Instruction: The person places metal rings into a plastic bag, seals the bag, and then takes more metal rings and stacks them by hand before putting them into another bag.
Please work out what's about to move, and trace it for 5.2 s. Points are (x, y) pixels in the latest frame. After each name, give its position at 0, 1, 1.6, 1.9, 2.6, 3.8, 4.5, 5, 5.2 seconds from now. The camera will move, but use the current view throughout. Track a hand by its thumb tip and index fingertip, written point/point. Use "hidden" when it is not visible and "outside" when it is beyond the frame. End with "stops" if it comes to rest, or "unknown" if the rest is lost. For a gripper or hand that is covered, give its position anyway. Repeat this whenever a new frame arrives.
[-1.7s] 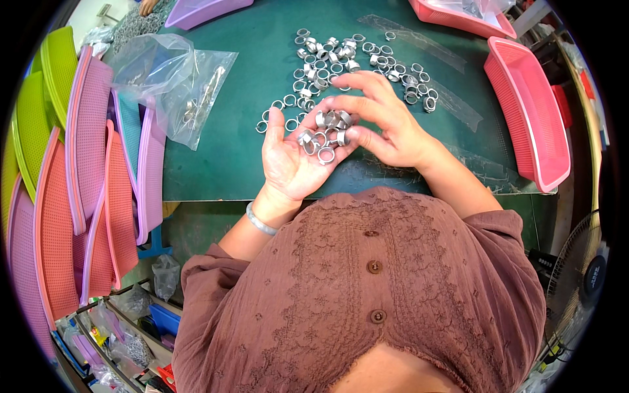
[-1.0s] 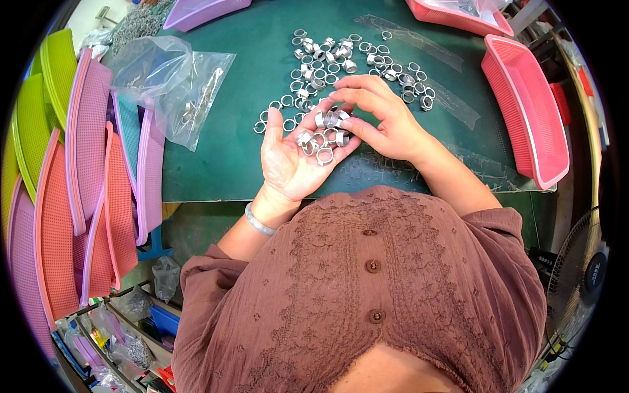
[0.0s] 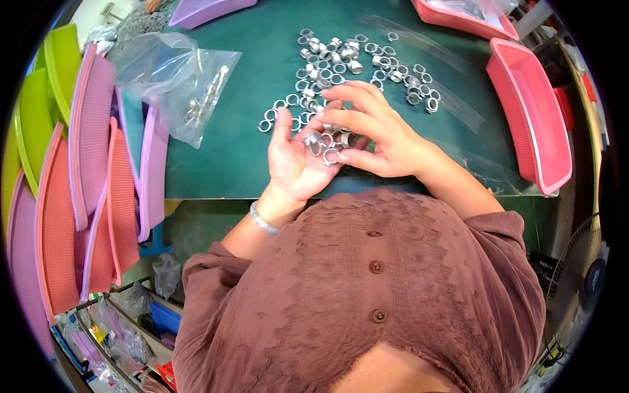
handful of silver metal rings: (327, 142) (320, 120) (320, 120) hidden hidden hidden hidden hidden hidden
silver metal ring: hidden hidden hidden (342, 107) (315, 145) (309, 155) (312, 157) stops
silver metal ring: hidden hidden hidden hidden (339, 113) (317, 137) hidden hidden hidden
silver metal ring: hidden hidden (341, 134) (341, 134) (341, 134) (342, 135) (330, 135) (325, 144) hidden
left hand: (277, 108)/(340, 104) (161, 41)/(158, 44) (303, 119)/(306, 110) (314, 128)/(319, 121) (306, 114)/(331, 118) (308, 131)/(322, 130) (331, 141)/(334, 137) (325, 140)/(326, 144) (318, 138)/(320, 140)
right hand: (343, 154)/(326, 116) (373, 99)/(367, 81) (348, 126)/(335, 110) (346, 119)/(340, 102) (345, 114)/(336, 96) (355, 132)/(341, 115) (347, 142)/(341, 136) (354, 122)/(347, 111) (355, 121)/(349, 114)

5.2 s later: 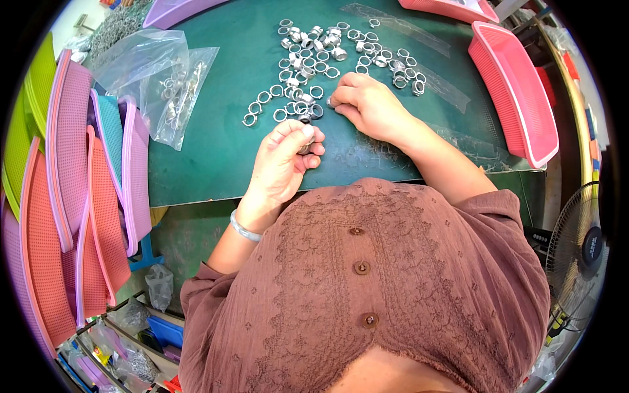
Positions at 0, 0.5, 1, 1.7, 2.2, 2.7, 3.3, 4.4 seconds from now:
silver metal ring: (330, 102) (319, 125) hidden hidden hidden hidden hidden hidden
silver metal ring: hidden hidden (317, 92) (311, 110) (285, 126) hidden hidden hidden
silver metal ring: hidden hidden hidden hidden hidden (318, 107) (312, 126) (285, 135)
left hand: (306, 128)/(309, 130) (307, 125)/(320, 124) (299, 125)/(315, 122) (309, 120)/(313, 101) (269, 122)/(289, 110) (281, 123)/(291, 123) (313, 134)/(316, 117) (276, 126)/(293, 118)
right hand: (342, 109)/(334, 102) (330, 120)/(324, 108) (328, 99)/(325, 94) (316, 107)/(315, 118) (327, 105)/(324, 97) (325, 116)/(325, 110) (331, 135)/(323, 129) (319, 99)/(319, 95)

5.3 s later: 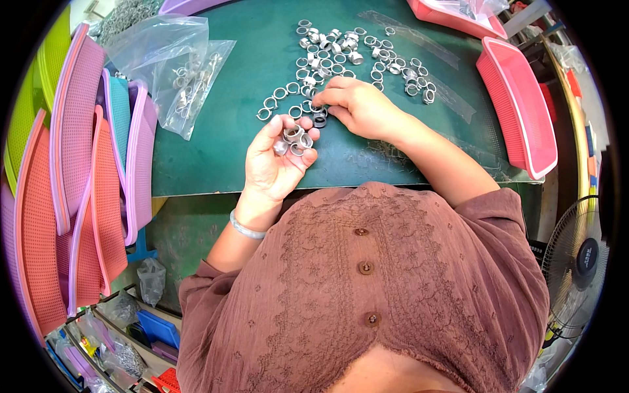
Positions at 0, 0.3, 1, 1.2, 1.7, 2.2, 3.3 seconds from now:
silver metal ring: (316, 105) (320, 101) (280, 140) hidden hidden hidden hidden
left hand: (275, 120)/(291, 118) (286, 122)/(298, 114) (266, 121)/(288, 115) (273, 118)/(289, 119) (284, 118)/(296, 118) (298, 117)/(312, 121) (303, 124)/(316, 123)
right hand: (331, 109)/(320, 102) (327, 108)/(324, 103) (337, 112)/(326, 102) (335, 119)/(322, 108) (327, 127)/(321, 110) (317, 139)/(317, 118) (332, 141)/(319, 126)

